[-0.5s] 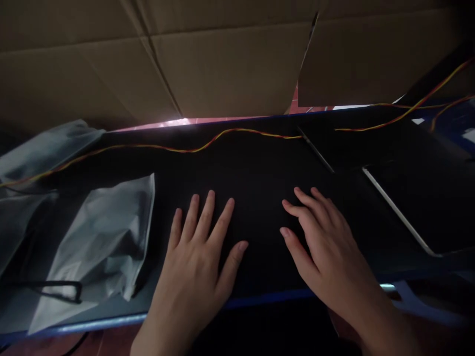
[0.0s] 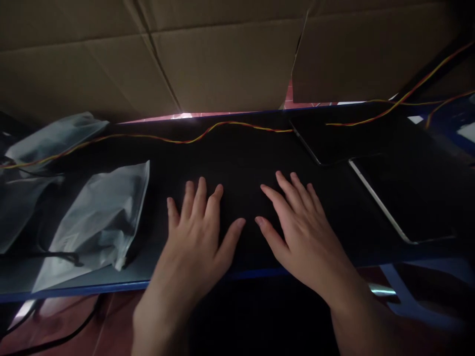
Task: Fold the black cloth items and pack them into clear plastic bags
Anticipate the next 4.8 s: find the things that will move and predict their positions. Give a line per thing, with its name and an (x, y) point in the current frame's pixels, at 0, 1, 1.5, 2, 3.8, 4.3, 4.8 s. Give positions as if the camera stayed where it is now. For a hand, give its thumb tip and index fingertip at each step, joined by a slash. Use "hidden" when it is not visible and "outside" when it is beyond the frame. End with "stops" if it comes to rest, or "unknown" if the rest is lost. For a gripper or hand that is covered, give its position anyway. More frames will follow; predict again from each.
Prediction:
translucent zip bag with barcode label: (96, 223) (96, 223) (135, 206) (164, 193) (217, 239) (215, 256) (231, 239)
black cloth item: hidden hidden hidden hidden (208, 258) (208, 267) (222, 249)
left hand: (239, 218)/(223, 186) (245, 216)/(242, 187) unknown
right hand: (261, 217)/(263, 189) (260, 219)/(260, 188) (259, 218)/(260, 189) (259, 218)/(259, 188) (245, 313)/(232, 335) (281, 201)/(273, 210) (263, 249)/(259, 229)

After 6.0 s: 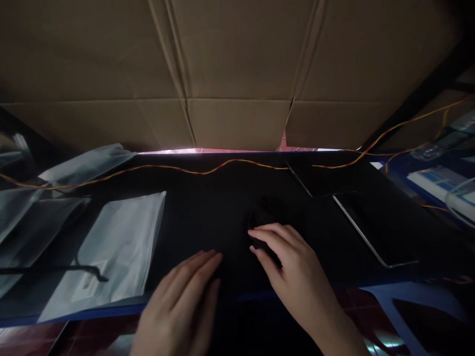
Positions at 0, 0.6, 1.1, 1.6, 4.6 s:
black cloth item: (271, 227) (258, 244) (262, 252) (258, 231) (240, 217)
left hand: (207, 283)/(216, 255) (206, 270)/(217, 256) (207, 275)/(211, 251) (234, 256)/(251, 242) (227, 251)/(232, 214)
right hand: (255, 248)/(242, 234) (325, 246)/(325, 225) (358, 240)/(365, 213) (278, 205)/(272, 199) (265, 237)/(257, 196)

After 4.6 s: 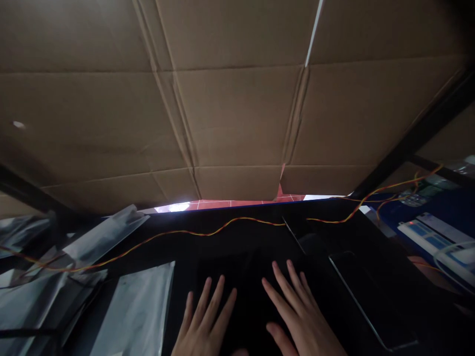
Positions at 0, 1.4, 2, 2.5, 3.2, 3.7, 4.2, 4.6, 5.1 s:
black cloth item: (245, 297) (240, 297) (259, 309) (257, 314) (258, 307) (239, 301) (242, 304) (252, 304) (266, 300)
left hand: (235, 335)/(238, 295) (216, 251)/(222, 239) unknown
right hand: (269, 318)/(260, 280) (260, 242)/(258, 238) (320, 343)/(299, 309) (306, 284)/(297, 274) (320, 292)/(326, 281) (271, 324)/(258, 311) (266, 293)/(261, 265) (289, 286)/(291, 281) (300, 285)/(299, 284)

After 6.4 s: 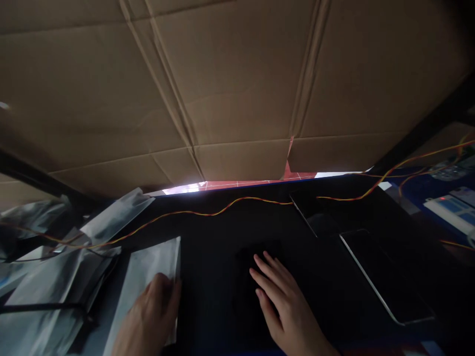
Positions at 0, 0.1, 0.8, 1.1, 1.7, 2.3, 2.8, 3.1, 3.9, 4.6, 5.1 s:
translucent zip bag with barcode label: (147, 287) (162, 286) (213, 299) (216, 290) (214, 291) (224, 294) (221, 295) (213, 294) (223, 296) (229, 296) (225, 304)
black cloth item: (256, 287) (256, 284) (260, 273) (263, 284) (292, 293) (260, 276) (256, 288) (245, 316) (245, 316) (236, 310) (234, 318)
left hand: (179, 282)/(172, 292) (191, 286)/(187, 302) (190, 286)/(200, 274) (211, 286)/(219, 280) (225, 287)/(229, 291) (234, 294)/(245, 287) (237, 308)/(253, 285) (226, 296)/(237, 285) (236, 309)/(245, 321) (256, 352)/(240, 271) outside/(244, 274)
right hand: (262, 290)/(248, 270) (265, 290)/(249, 273) (245, 310)/(232, 309) (264, 346)/(255, 286) (302, 300)/(288, 280) (256, 294)/(243, 281) (224, 324)/(217, 288) (253, 311)/(243, 283) (248, 277)/(250, 272) (256, 342)/(246, 324) outside/(221, 345)

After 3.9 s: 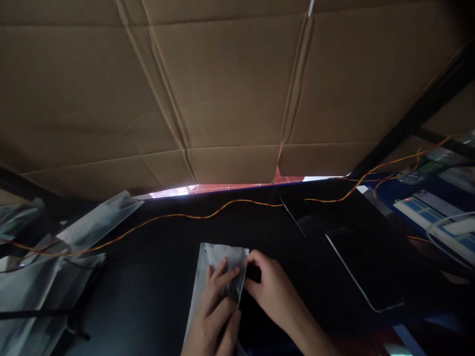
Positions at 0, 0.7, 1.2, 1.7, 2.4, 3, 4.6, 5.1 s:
translucent zip bag with barcode label: (217, 297) (225, 297) (217, 303) (220, 301) (213, 299) (221, 301) (228, 284) (178, 290)
black cloth item: (245, 311) (232, 306) (228, 314) (229, 313) (221, 305) (228, 306) (230, 288) (175, 293)
left hand: (230, 308)/(239, 319) (250, 349)/(234, 270) outside/(238, 273) (253, 344)/(243, 269) (236, 334)/(234, 266) (252, 330)/(247, 267) (239, 255)/(237, 229) unknown
right hand: (242, 276)/(243, 271) (249, 339)/(240, 323) outside/(215, 346) (214, 327)/(197, 304) (226, 338)/(218, 322) (242, 334)/(232, 330) unknown

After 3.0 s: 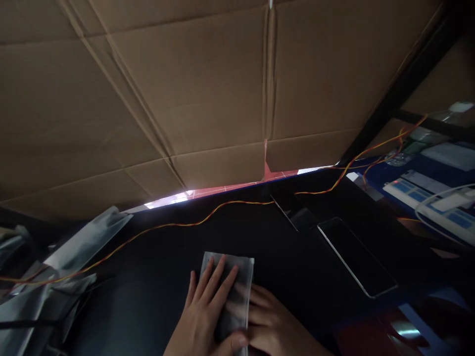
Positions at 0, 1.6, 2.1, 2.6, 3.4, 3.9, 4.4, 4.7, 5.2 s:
translucent zip bag with barcode label: (224, 305) (229, 287) (178, 300) (109, 318) (109, 318) (109, 318) (109, 318) (109, 318) (132, 296)
black cloth item: (226, 311) (230, 291) (174, 304) (110, 320) (110, 320) (110, 320) (110, 320) (110, 320) (133, 302)
left hand: (248, 335)/(238, 271) (229, 260)/(225, 233) unknown

